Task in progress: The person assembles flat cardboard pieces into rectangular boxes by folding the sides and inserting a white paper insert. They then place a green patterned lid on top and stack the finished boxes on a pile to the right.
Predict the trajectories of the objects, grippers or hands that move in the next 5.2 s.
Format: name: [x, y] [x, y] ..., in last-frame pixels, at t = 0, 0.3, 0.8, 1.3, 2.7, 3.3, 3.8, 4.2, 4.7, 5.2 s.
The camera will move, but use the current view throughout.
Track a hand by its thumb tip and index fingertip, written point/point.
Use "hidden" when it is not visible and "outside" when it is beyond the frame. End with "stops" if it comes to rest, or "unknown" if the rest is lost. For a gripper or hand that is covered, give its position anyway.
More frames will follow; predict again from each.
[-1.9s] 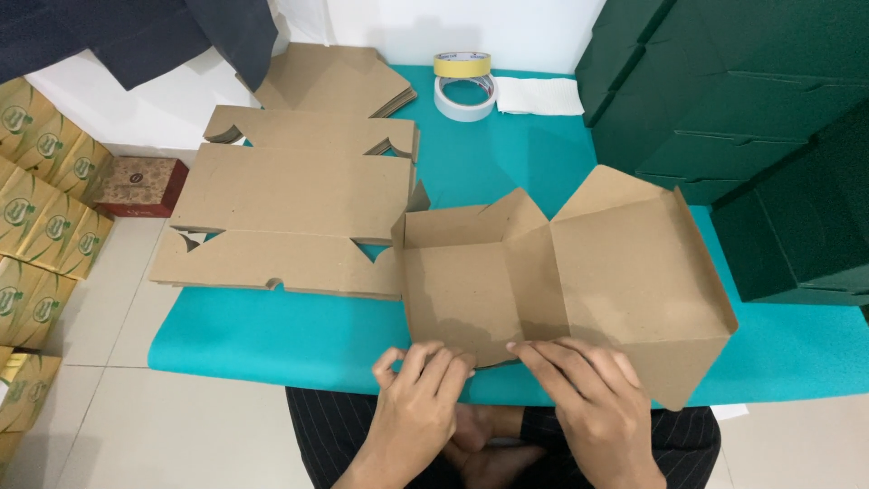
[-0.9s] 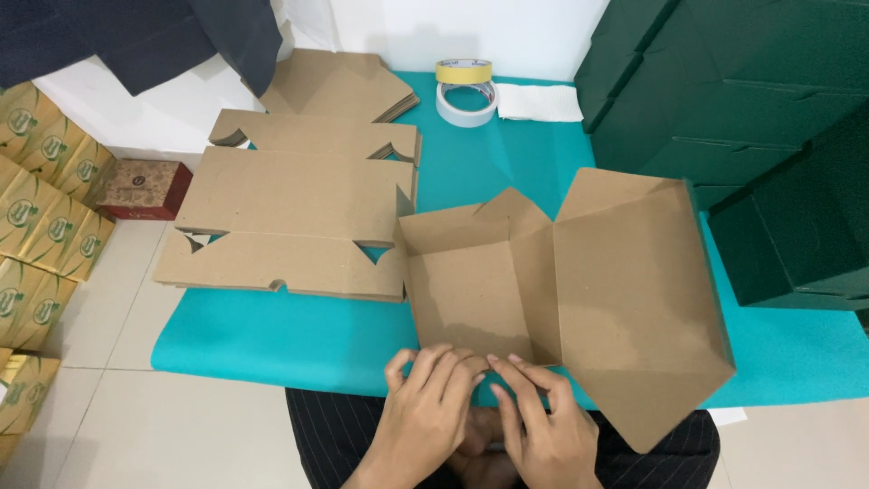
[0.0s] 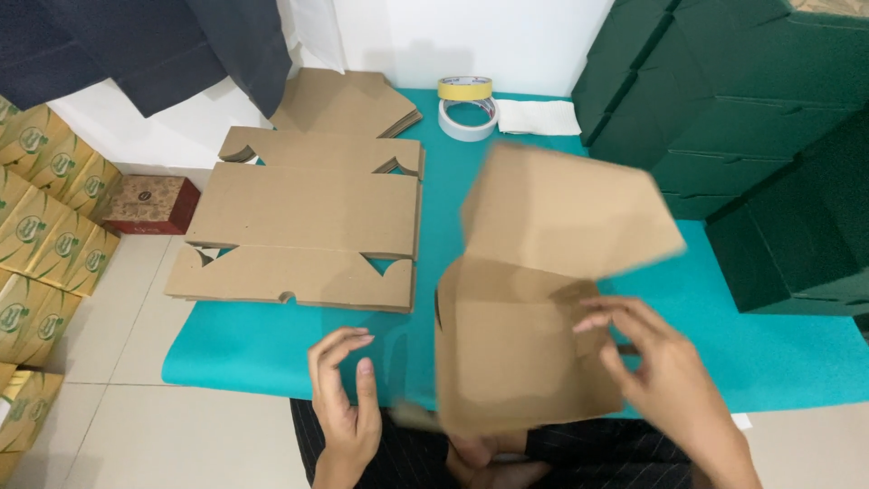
green patterned cardboard box: [532, 302] [518, 272] [520, 272] [520, 258] [520, 262] [512, 261] [515, 267] [520, 273] [560, 292] [559, 309]
left hand: [361, 363]/[367, 341] [421, 388]/[425, 379] [522, 362]/[512, 337] [547, 345]/[532, 338] [516, 351]/[515, 348] [475, 362]/[488, 364] [496, 364]/[511, 358] [504, 354]/[527, 346] [526, 368]/[545, 339] [587, 425]/[530, 332]
right hand: [603, 342]/[578, 333] [603, 267]/[565, 267] [668, 365]/[612, 374] [600, 388]/[601, 364] [594, 356]/[581, 342] [592, 349]/[580, 341] [563, 364]/[558, 368] [557, 369]/[550, 368] [551, 369]/[549, 366] [641, 312]/[631, 276]

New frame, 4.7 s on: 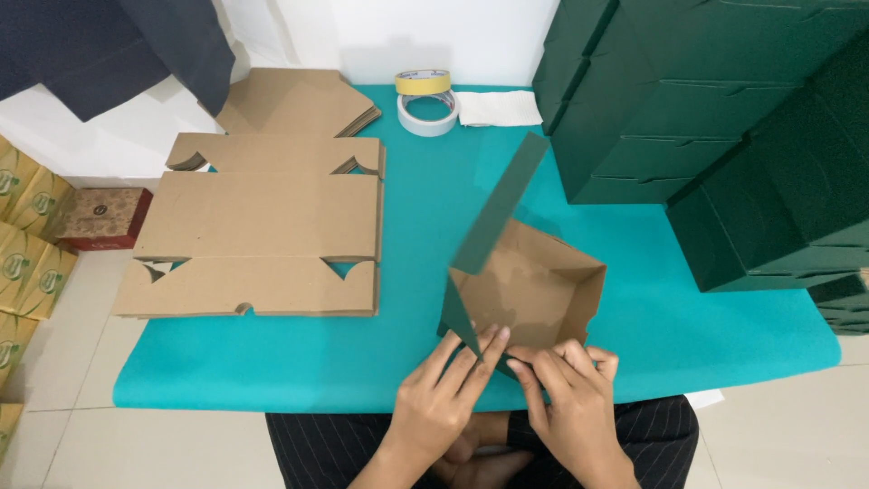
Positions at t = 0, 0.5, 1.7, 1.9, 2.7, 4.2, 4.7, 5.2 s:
green patterned cardboard box: [519, 283] [521, 299] [469, 265] [471, 276] [475, 292] [445, 256] [464, 258] [473, 292]
white paper insert: [498, 107] [498, 107] [498, 107] [498, 107] [488, 99] [458, 293] [463, 305] [463, 305]
left hand: [488, 362]/[504, 331] [553, 413]/[492, 325] [434, 355]/[417, 343] [411, 335]/[419, 306] [424, 338]/[424, 320] [388, 327]/[375, 279] [331, 259]/[317, 217] [382, 292]/[385, 261]
right hand: [514, 361]/[513, 358] [599, 298]/[590, 262] [520, 138]/[501, 127] [488, 109]/[483, 93] [491, 96]/[493, 93] [464, 332]/[438, 318] [594, 176]/[596, 136] [586, 292]/[580, 256]

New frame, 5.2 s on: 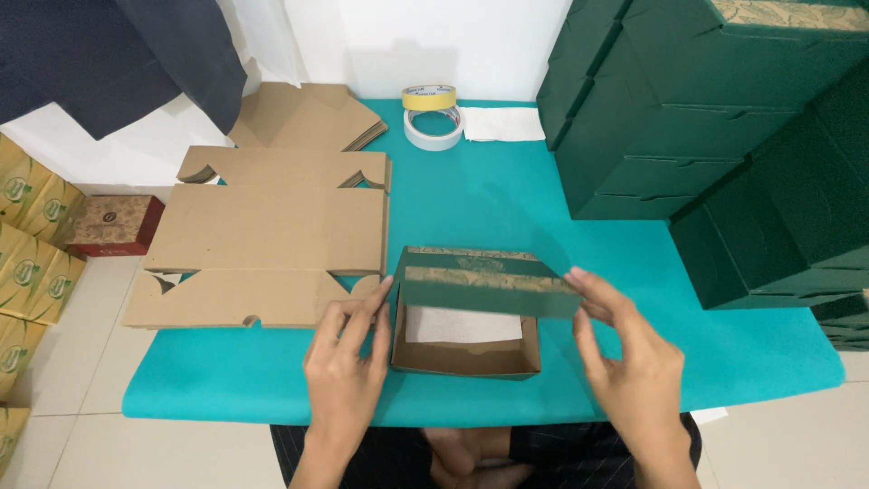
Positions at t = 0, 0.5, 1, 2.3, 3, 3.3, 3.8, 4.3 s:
green patterned cardboard box: [472, 310] [480, 311] [481, 312] [469, 314] [460, 322] [461, 322] [492, 323] [771, 56]
left hand: [385, 309]/[389, 278] [399, 336]/[401, 284] [393, 338]/[406, 292] [407, 374]/[425, 340] [420, 387]/[420, 353] [428, 394]/[389, 331] [438, 408]/[421, 332] [584, 199]/[601, 89]
right hand: [583, 311]/[577, 276] [565, 347]/[552, 310] [558, 355]/[549, 315] [545, 368]/[520, 343] [507, 379]/[504, 355] [514, 381]/[510, 351] [553, 382]/[550, 350] outside

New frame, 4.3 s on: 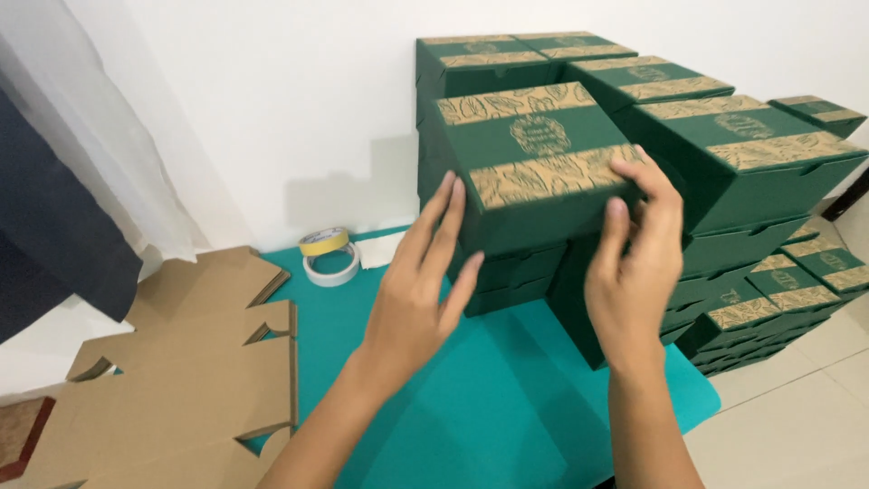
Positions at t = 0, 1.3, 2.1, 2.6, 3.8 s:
green patterned cardboard box: [540, 160] [541, 103] hidden hidden hidden
flat cardboard box blank: [176, 387] [176, 387] [176, 387] [176, 387] [235, 417]
left hand: [480, 259]/[463, 191] [502, 182]/[497, 136] outside outside outside/[180, 488]
right hand: [622, 205]/[616, 169] [534, 181]/[565, 142] [315, 398]/[321, 386] outside/[237, 443] outside/[304, 457]

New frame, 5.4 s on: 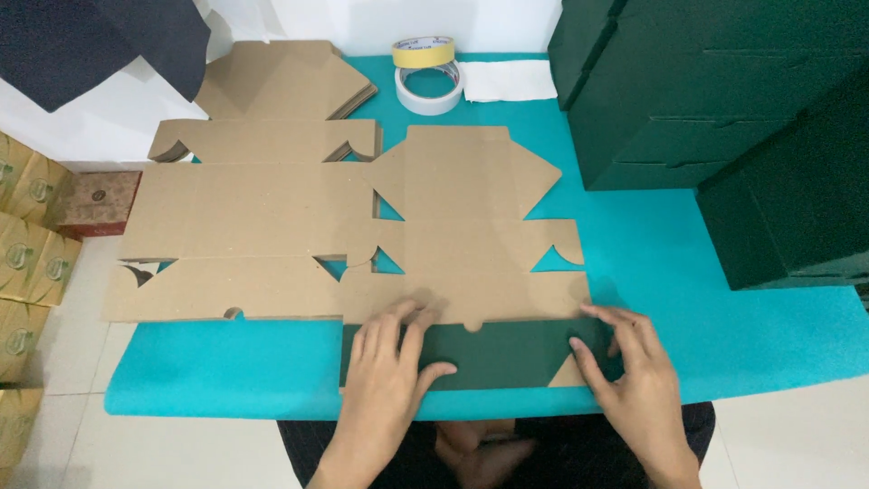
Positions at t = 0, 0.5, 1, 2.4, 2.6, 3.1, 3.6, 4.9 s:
flat cardboard box blank: [464, 272] [465, 275] [464, 276] [428, 344] [453, 347] [517, 307] [515, 291] [513, 285]
left hand: [457, 366]/[436, 314] [470, 402]/[452, 332] [461, 409]/[422, 329] [320, 477]/[344, 482] [302, 452]/[325, 457] [361, 406]/[373, 385] [378, 374]/[344, 352] [538, 411]/[545, 370]
right hand: [576, 344]/[586, 306] [441, 437]/[456, 361] [528, 412]/[556, 347] outside/[488, 448] [500, 485]/[471, 465] [508, 429]/[476, 397] [496, 356]/[512, 306] [597, 355]/[605, 350]

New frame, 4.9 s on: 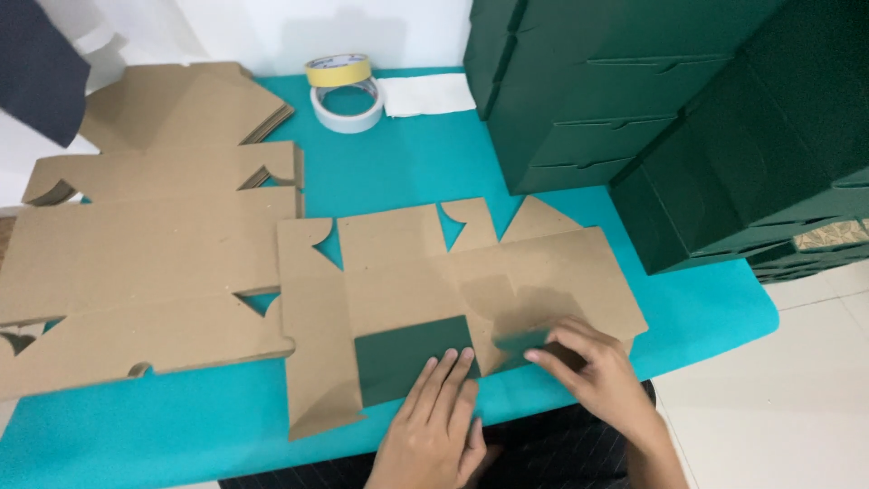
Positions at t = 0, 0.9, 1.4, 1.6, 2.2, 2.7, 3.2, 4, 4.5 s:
flat cardboard box blank: [448, 296] [447, 309] [445, 301] [444, 302] [429, 312] [406, 324] [417, 327] [447, 321] [463, 326]
left hand: [477, 422]/[480, 380] [561, 416]/[559, 351] [555, 403]/[555, 350] [553, 417]/[559, 352] [273, 291]/[240, 260] [292, 281]/[265, 248] [315, 350]/[302, 312] [391, 292]/[392, 260] [404, 282]/[422, 257]
right hand: [528, 358]/[535, 351] [597, 346]/[600, 334] [581, 325]/[636, 276] [578, 326]/[626, 270] [577, 326]/[588, 279] [415, 290]/[372, 221] [402, 277]/[357, 225] [404, 275]/[392, 239] [475, 251]/[466, 237]

